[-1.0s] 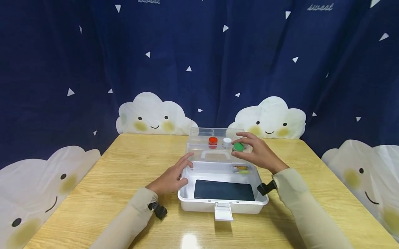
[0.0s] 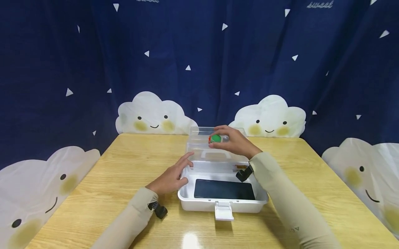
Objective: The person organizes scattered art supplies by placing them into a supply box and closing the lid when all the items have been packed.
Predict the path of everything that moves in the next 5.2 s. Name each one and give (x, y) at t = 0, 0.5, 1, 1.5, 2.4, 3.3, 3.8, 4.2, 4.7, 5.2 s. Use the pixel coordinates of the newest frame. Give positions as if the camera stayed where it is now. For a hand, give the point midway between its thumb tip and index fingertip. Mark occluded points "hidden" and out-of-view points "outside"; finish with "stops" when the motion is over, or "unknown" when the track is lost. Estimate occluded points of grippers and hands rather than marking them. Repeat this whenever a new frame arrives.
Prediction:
small paint jar with green cap: (216, 140) (207, 136) (199, 135) (196, 136) (194, 139) stops
right hand: (213, 143) (204, 139) (196, 138) (195, 139) (193, 141) (194, 141) (198, 139) (211, 139) (229, 139) (245, 143)

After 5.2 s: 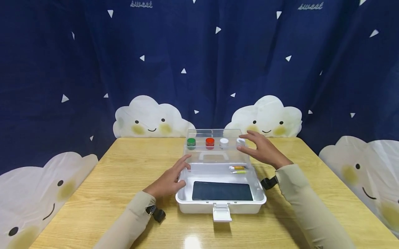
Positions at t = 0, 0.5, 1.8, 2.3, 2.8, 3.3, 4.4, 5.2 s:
left hand: (189, 176) (189, 175) (178, 154) (172, 151) (172, 152) unknown
right hand: (241, 143) (252, 146) unknown

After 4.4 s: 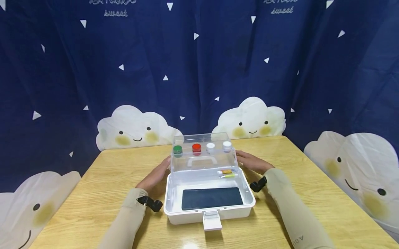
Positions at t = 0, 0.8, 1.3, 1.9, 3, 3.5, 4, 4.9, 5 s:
white supply box with clear hinged lid: (208, 186) (209, 186) (208, 185) (208, 181) (208, 178) stops
left hand: (174, 155) (177, 162) (175, 158) (173, 152) (170, 145) (170, 144) stops
right hand: (233, 153) (233, 158) (234, 154) (236, 147) (240, 136) (241, 135) stops

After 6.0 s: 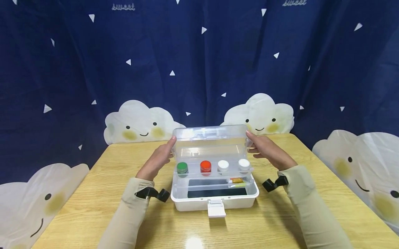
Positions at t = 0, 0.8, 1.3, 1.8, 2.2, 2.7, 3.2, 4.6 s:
white supply box with clear hinged lid: (214, 176) (214, 175) (214, 171) (213, 168) stops
left hand: (179, 140) (179, 141) (179, 140) (179, 140) (180, 140) (180, 144) (180, 145) (183, 150)
right hand: (247, 137) (247, 137) (248, 136) (246, 139) (245, 141) (244, 144) (244, 145) (246, 149)

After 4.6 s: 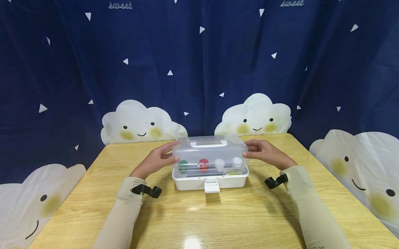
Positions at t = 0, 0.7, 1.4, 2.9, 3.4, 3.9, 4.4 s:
left hand: (181, 150) (181, 155) (181, 159) (181, 162) (182, 161) (197, 162) (207, 169)
right hand: (244, 148) (243, 151) (244, 154) (244, 156) (244, 155) (233, 158) (225, 166)

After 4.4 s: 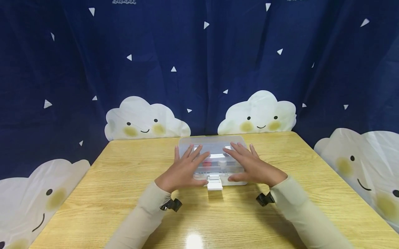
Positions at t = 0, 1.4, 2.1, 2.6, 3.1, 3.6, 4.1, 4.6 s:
right hand: (228, 164) (223, 172) (221, 169) (220, 166) (220, 164) stops

